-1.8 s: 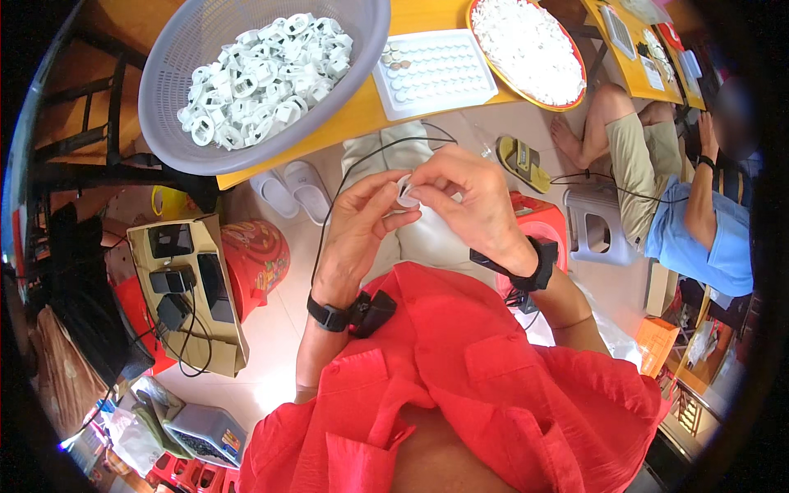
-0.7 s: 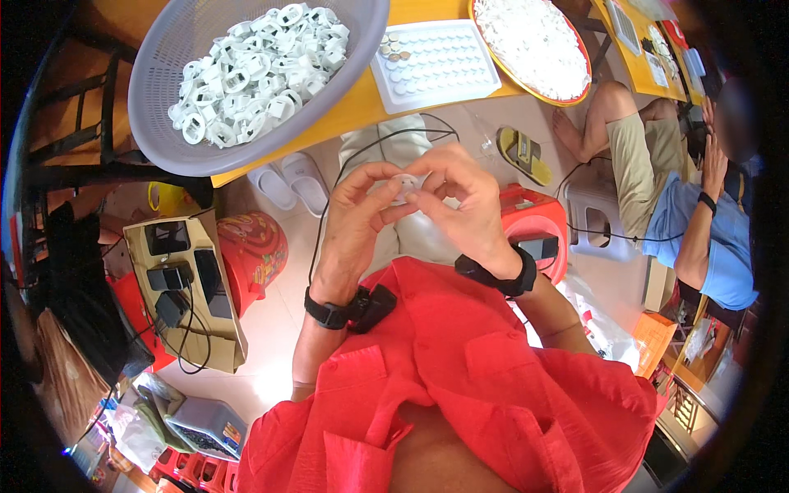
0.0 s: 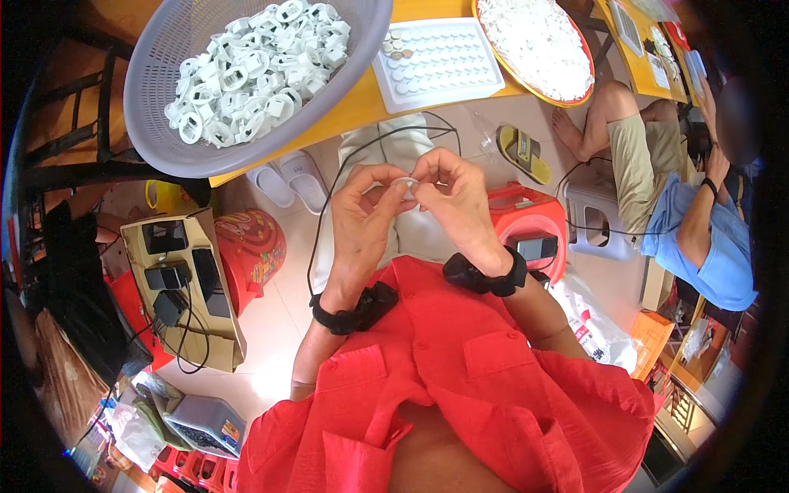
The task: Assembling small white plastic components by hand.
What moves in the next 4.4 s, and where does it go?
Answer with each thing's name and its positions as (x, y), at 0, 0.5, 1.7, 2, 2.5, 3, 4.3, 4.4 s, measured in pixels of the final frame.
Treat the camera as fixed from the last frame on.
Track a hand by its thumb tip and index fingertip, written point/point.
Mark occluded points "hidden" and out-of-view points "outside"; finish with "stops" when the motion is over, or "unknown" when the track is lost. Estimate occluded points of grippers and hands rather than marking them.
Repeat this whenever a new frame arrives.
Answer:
white round plastic light housing: (407, 187) (406, 192) (401, 177) (399, 175) (399, 182) (396, 184) (378, 186) (378, 189)
left hand: (404, 186)/(407, 177) (404, 190)/(405, 181) (394, 179)/(391, 172) (392, 181)/(389, 167) (399, 198)/(393, 170) (391, 200)/(389, 174) (373, 196)/(375, 179) (372, 199)/(373, 181)
right hand: (413, 184)/(415, 180) (414, 191)/(416, 187) (409, 177)/(408, 169) (413, 178)/(408, 162) (416, 187)/(409, 172) (412, 191)/(409, 177) (391, 193)/(398, 186) (390, 194)/(396, 188)

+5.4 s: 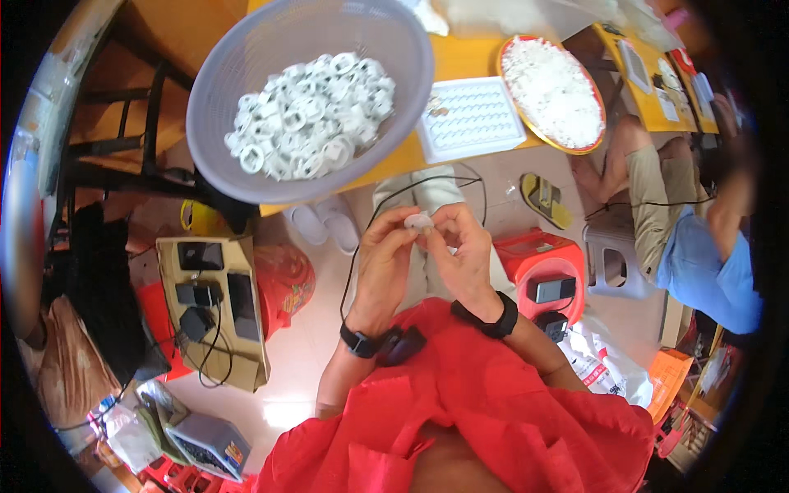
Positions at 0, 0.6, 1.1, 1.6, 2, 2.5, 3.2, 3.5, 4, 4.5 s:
white round plastic light housing: hidden hidden hidden hidden (321, 75) (433, 226) (452, 220) (452, 216) (431, 218) (420, 221)
left hand: (412, 232)/(413, 209) (392, 243)/(400, 223) (377, 246)/(386, 228) (372, 247)/(382, 231) (376, 250)/(387, 233) (400, 223)/(415, 208) (438, 223)/(437, 215) (423, 206)/(438, 197) (415, 217)/(429, 200) (401, 221)/(417, 204)
right hand: (429, 229)/(435, 222) outside (344, 102)/(331, 88) (335, 115)/(326, 101) (329, 84)/(323, 66) (448, 229)/(439, 214) (452, 237)/(460, 203) (455, 233)/(458, 196) (476, 166)/(477, 145) (444, 115)/(445, 106)

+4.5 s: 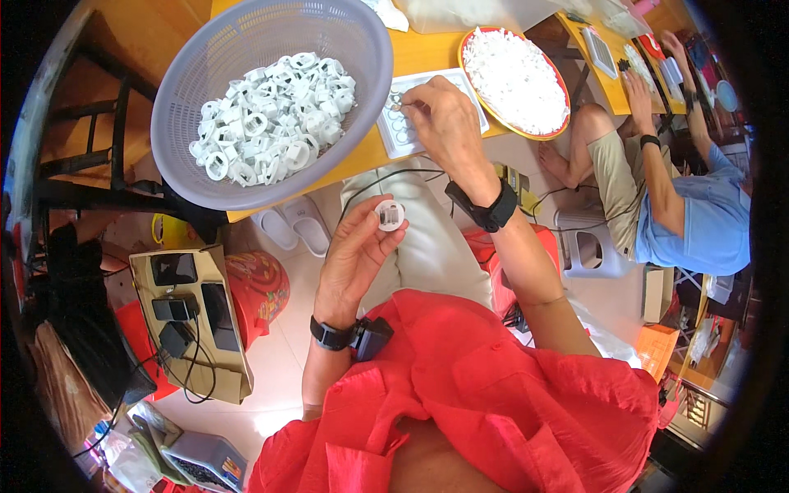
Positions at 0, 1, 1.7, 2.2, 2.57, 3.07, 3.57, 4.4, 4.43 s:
white round plastic light housing: (390, 216) (402, 214) (399, 211) (392, 216) (391, 215) (396, 212) (399, 214) (405, 214) (406, 214)
left hand: (370, 216)/(386, 199) (390, 214)/(397, 195) (378, 211)/(394, 193) (374, 214)/(390, 197) (373, 214)/(387, 197) (375, 213)/(390, 195) (385, 215)/(395, 198) (399, 215)/(407, 201) (399, 215)/(407, 201)
right hand: (410, 109)/(410, 100) (418, 214)/(418, 209) (432, 216)/(424, 199) (413, 106)/(410, 102) (398, 106)/(401, 101) (420, 199)/(412, 191) (418, 214)/(414, 203) (414, 212)/(418, 209) (415, 213)/(419, 210)

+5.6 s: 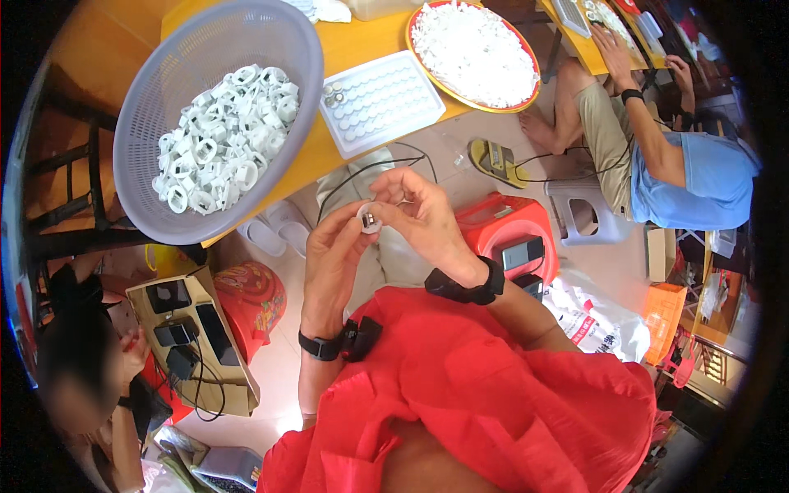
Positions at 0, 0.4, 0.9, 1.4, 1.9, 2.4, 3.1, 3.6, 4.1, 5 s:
white round plastic light housing: (370, 218) (344, 223) (346, 226) (354, 226) (355, 225) (353, 225) (358, 236) (374, 228) (375, 221) (363, 233)
small white plastic battery cover: hidden hidden hidden (451, 102) (390, 179) (377, 201) (357, 236) hidden hidden hidden
silver button cell battery: (370, 219) (345, 224) (348, 226) (355, 227) (356, 226) (355, 225) hidden hidden hidden hidden
silver button cell battery: (372, 218) (349, 223) (351, 225) (359, 225) (359, 224) (358, 224) hidden hidden hidden hidden
left hand: (354, 220)/(363, 202) (327, 225)/(338, 206) (328, 228)/(342, 210) (334, 227)/(347, 208) (336, 226)/(351, 208) (334, 225)/(350, 209) (341, 229)/(356, 213) (363, 221)/(374, 207) (367, 220)/(371, 208) (360, 226)/(361, 219)
right hand: (374, 207)/(377, 191) (483, 87)/(483, 82) (481, 73)/(480, 66) (461, 96)/(448, 88) (398, 187)/(385, 169) (379, 204)/(367, 199) (370, 228)/(357, 221) (382, 221)/(371, 215) (380, 222)/(380, 208) (365, 225)/(371, 225)

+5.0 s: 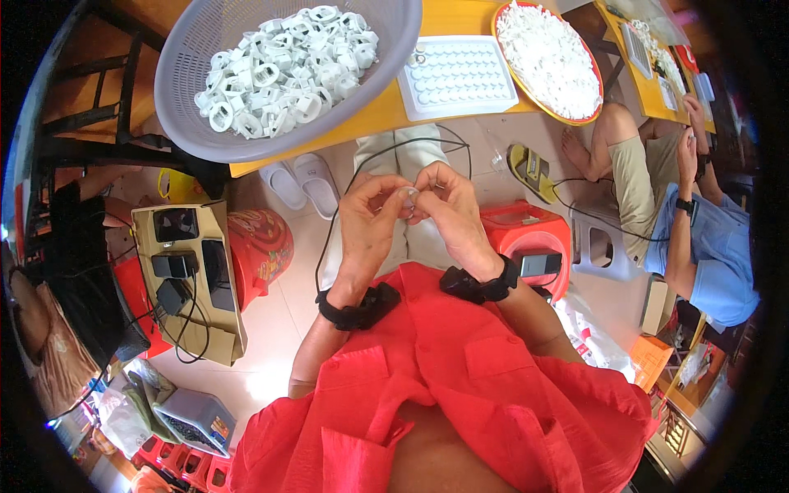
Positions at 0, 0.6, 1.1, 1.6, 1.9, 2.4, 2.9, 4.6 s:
white round plastic light housing: (408, 200) (401, 193) (401, 192) (403, 193) (404, 195) (399, 189) (391, 188) hidden
left hand: (407, 192)/(409, 186) (404, 188)/(406, 180) (391, 192)/(397, 175) (392, 206)/(399, 180) (394, 206)/(399, 183) (389, 196)/(393, 172) (382, 196)/(383, 176) (367, 204)/(376, 189)
right hand: (413, 193)/(418, 194) (407, 192)/(414, 191) (412, 189)/(413, 181) (412, 196)/(408, 181) (412, 203)/(405, 183) (406, 200)/(404, 179) (400, 201)/(402, 183) (338, 47)/(326, 44)

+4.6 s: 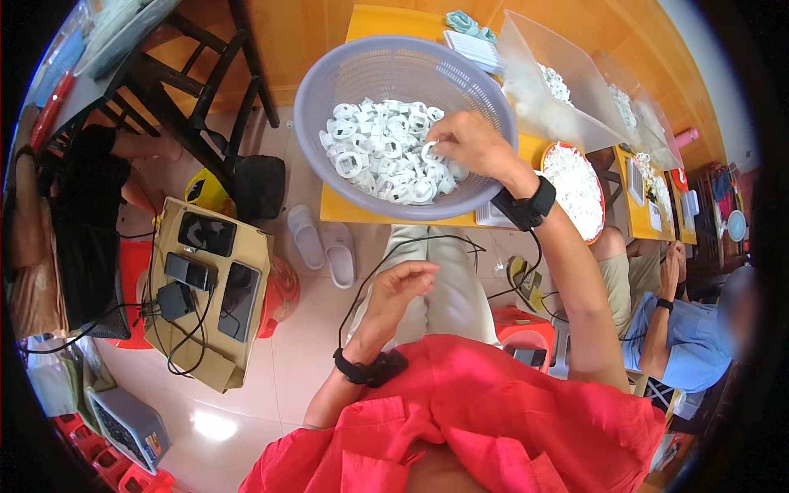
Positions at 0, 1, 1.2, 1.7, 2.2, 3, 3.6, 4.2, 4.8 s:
white round plastic light housing: (433, 152) (458, 296) (452, 286) (448, 279) (447, 272) (459, 271) (458, 273) (460, 278) (454, 279)
silver button cell battery: hidden hidden hidden hidden (496, 199) (462, 271) (460, 274) (460, 279) (454, 280)
left hand: (428, 279)/(435, 268) (447, 287)/(459, 281) (443, 281)/(455, 275) (438, 272)/(448, 266) (436, 270)/(446, 259) (451, 273)/(454, 259) (447, 271)/(455, 262) (451, 276)/(460, 267) (443, 275)/(452, 268)
right hand: (440, 148)/(430, 140) (471, 291)/(470, 280) (503, 209)/(501, 201) (498, 182)/(494, 175) (505, 208)/(505, 202) (472, 281)/(472, 267) (467, 278)/(468, 268) (504, 221)/(503, 217) (499, 175)/(497, 169)

